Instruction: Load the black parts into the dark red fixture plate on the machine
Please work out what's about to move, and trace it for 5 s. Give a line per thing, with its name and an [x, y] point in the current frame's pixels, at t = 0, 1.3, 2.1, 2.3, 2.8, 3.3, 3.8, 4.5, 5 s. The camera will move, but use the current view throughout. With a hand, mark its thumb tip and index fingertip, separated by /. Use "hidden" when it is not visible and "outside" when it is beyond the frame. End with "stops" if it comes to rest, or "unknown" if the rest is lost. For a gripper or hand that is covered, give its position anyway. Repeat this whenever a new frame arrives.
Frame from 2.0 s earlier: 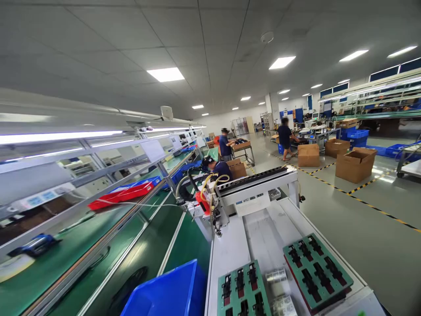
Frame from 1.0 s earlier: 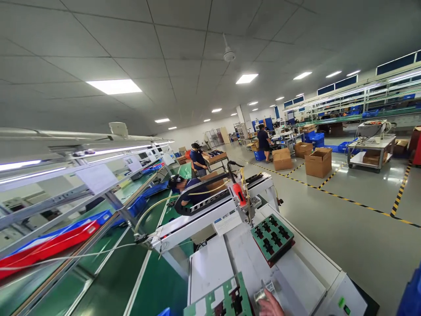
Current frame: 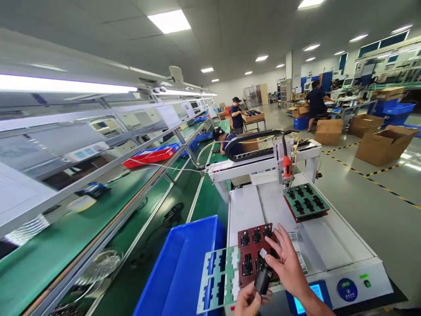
black plastic part: [262, 276] [264, 292] [250, 295] [244, 310] outside outside outside hidden hidden
black plastic part: [259, 262] [259, 262] [259, 262] [260, 262] [247, 278] hidden hidden outside [250, 302]
left hand: [262, 294]/[269, 287] [268, 306]/[258, 281] [255, 306]/[245, 284] [246, 310]/[242, 295] [250, 289]/[256, 281] outside outside outside/[243, 313] outside/[242, 286]
right hand: [270, 251]/[278, 226] [273, 293]/[277, 250] [258, 276]/[262, 246] [260, 260]/[258, 240] [261, 262]/[266, 234] [273, 264]/[277, 244] [264, 271]/[272, 245] outside/[249, 269] [261, 278]/[266, 249]

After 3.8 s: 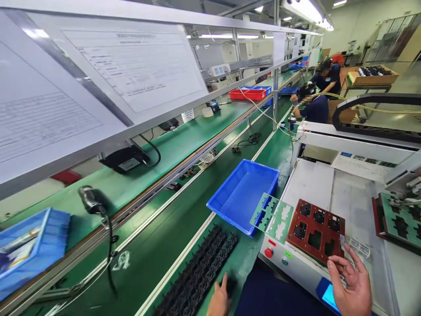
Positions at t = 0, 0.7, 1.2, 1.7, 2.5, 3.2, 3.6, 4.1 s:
black plastic part: hidden [290, 271] [305, 264] [312, 264] [309, 261] [282, 263] hidden hidden
black plastic part: [300, 231] [300, 231] [300, 231] [300, 231] [300, 231] [302, 235] [304, 262] [308, 260]
left hand: [232, 303]/[228, 278] [290, 286]/[287, 259] [315, 286]/[301, 247] [319, 285]/[313, 249] [306, 269]/[309, 250] [286, 249]/[287, 250] [309, 279]/[303, 248] [322, 277]/[312, 248]
right hand: [329, 258]/[345, 245] [303, 279]/[317, 244] [339, 268]/[349, 247] [326, 266]/[339, 242] [308, 266]/[326, 235] [314, 230]/[323, 218] [331, 258]/[328, 244] [327, 270]/[321, 277]

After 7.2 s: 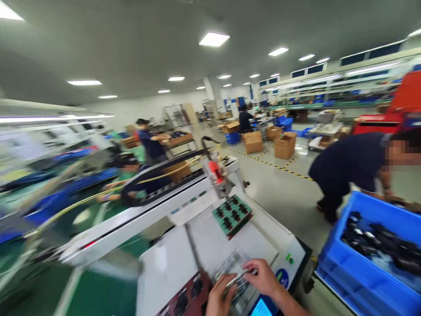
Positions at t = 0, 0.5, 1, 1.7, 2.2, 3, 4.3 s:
black plastic part: [196, 286] [196, 286] [196, 286] [196, 286] [196, 286] [196, 286] outside
sheet of white labels: [234, 277] [234, 279] [234, 282] [230, 286] [227, 287] [224, 285] [212, 303]

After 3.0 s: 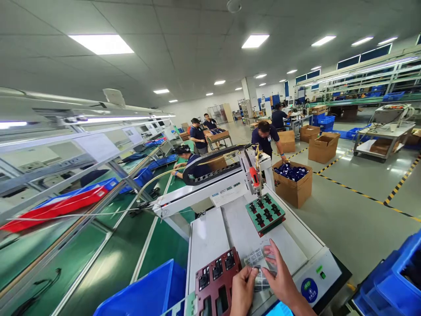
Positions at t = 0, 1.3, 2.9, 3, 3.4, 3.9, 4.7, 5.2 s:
black plastic part: [230, 261] [208, 312] outside outside outside hidden hidden hidden
black plastic part: [217, 269] [217, 269] [217, 269] [215, 275] [204, 304] outside stops
sheet of white labels: [259, 268] [248, 278] stops
right hand: [268, 267]/[271, 242] [218, 277]/[227, 247] [208, 283]/[212, 253] unknown

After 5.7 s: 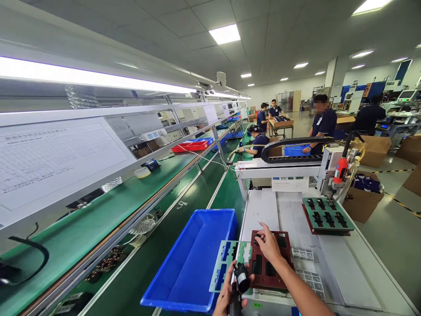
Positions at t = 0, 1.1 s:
black plastic part: [259, 238] [261, 268]
left hand: [229, 282]/[235, 265] [266, 278]/[262, 258]
right hand: [259, 236]/[261, 223] [273, 271]/[272, 284]

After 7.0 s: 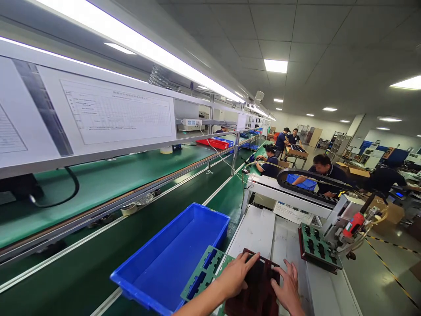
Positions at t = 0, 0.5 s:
left hand: [241, 292]/[259, 253] [246, 268]/[256, 257]
right hand: [274, 279]/[273, 270] [264, 268]/[263, 258]

